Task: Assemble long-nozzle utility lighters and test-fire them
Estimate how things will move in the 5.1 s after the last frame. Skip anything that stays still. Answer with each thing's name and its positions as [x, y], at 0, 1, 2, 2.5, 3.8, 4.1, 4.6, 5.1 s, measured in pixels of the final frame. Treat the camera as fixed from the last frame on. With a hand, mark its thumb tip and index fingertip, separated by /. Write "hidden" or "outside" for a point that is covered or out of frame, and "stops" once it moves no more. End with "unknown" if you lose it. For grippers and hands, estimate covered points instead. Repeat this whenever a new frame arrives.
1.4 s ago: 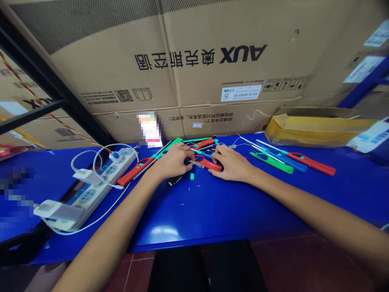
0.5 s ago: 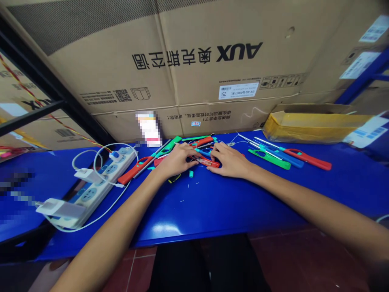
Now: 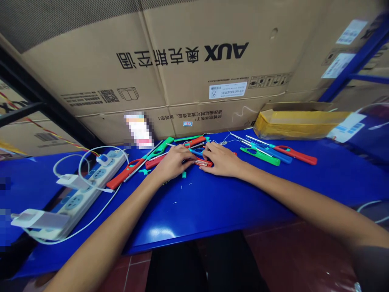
clear lighter fuel tank with valve: [202, 162] [202, 161] [200, 160] [202, 158] [202, 154] stops
left hand: [196, 160]/[198, 161] [195, 161]/[197, 161] [192, 160]/[195, 159] [191, 157]/[193, 157] [193, 154]/[194, 155] [192, 155]/[194, 157] [193, 154]/[194, 156] [193, 156]/[196, 153]
right hand: [200, 166]/[204, 159] [199, 165]/[203, 159] [198, 164]/[202, 161] [200, 159]/[201, 157] [200, 158]/[197, 155] stops

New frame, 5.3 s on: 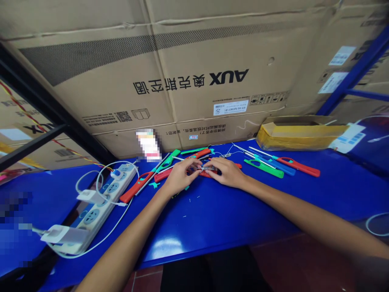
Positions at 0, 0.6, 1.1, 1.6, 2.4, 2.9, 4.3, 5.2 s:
left hand: [201, 171]/[203, 166] [201, 172]/[203, 169] [202, 173]/[202, 169] [202, 173]/[201, 169] [200, 169]/[201, 169] [200, 168]/[201, 170] [198, 176]/[204, 173] [200, 175]/[203, 176]

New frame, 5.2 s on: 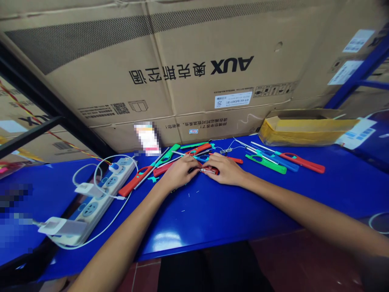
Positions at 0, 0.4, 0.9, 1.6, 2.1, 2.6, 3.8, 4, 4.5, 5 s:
left hand: [200, 170]/[203, 171] [199, 170]/[202, 172] [200, 169]/[203, 168] [200, 168]/[203, 169] [201, 168]/[202, 168] [203, 169]/[203, 169] [204, 169]/[203, 169] [205, 170]/[205, 171] [201, 164]/[205, 164] [199, 162]/[202, 163]
right hand: [205, 172]/[203, 170] [205, 172]/[206, 172] [208, 168]/[207, 168] [208, 168]/[206, 168] [207, 168]/[206, 166] [208, 168]/[201, 167] [208, 169]/[202, 166] [205, 173]/[205, 169] [207, 172]/[210, 171] [208, 174]/[211, 171]

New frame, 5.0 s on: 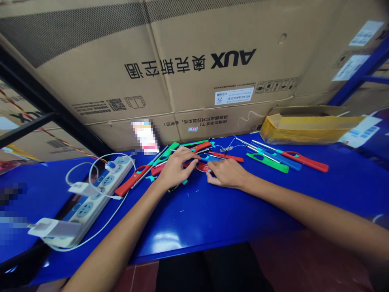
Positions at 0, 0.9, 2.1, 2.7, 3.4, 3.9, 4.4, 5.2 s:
left hand: [198, 161]/[201, 161] [205, 171]/[206, 171] [198, 164]/[198, 166] [200, 166]/[202, 169] stops

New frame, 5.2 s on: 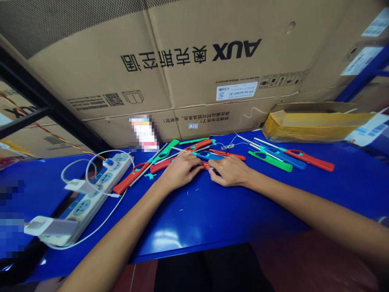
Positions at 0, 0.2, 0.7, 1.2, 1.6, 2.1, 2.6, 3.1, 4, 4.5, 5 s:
left hand: [202, 167]/[203, 170] [203, 167]/[204, 170] [203, 167]/[203, 170] [205, 168]/[209, 166] [204, 166]/[209, 163] [206, 164]/[209, 165] [204, 161]/[205, 164] [204, 162]/[204, 167] [203, 163]/[203, 167] [205, 164]/[206, 167] [206, 166]/[207, 169]

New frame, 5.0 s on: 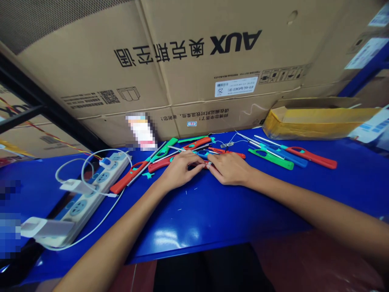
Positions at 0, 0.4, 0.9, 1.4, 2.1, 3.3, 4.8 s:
clear lighter fuel tank with valve: [209, 165] [209, 165] [209, 167] [209, 168] [213, 156] [204, 156] [206, 159]
left hand: [205, 165]/[206, 168] [205, 166]/[206, 168] [206, 167]/[206, 171] [206, 169]/[206, 171] [198, 159]/[200, 159] [197, 158]/[199, 156] [203, 160]/[203, 159]
right hand: [208, 166]/[210, 163] [208, 167]/[210, 164] [207, 170]/[209, 166] [207, 171]/[208, 167] [214, 160]/[210, 155] [208, 156]/[206, 154] [207, 161]/[207, 159]

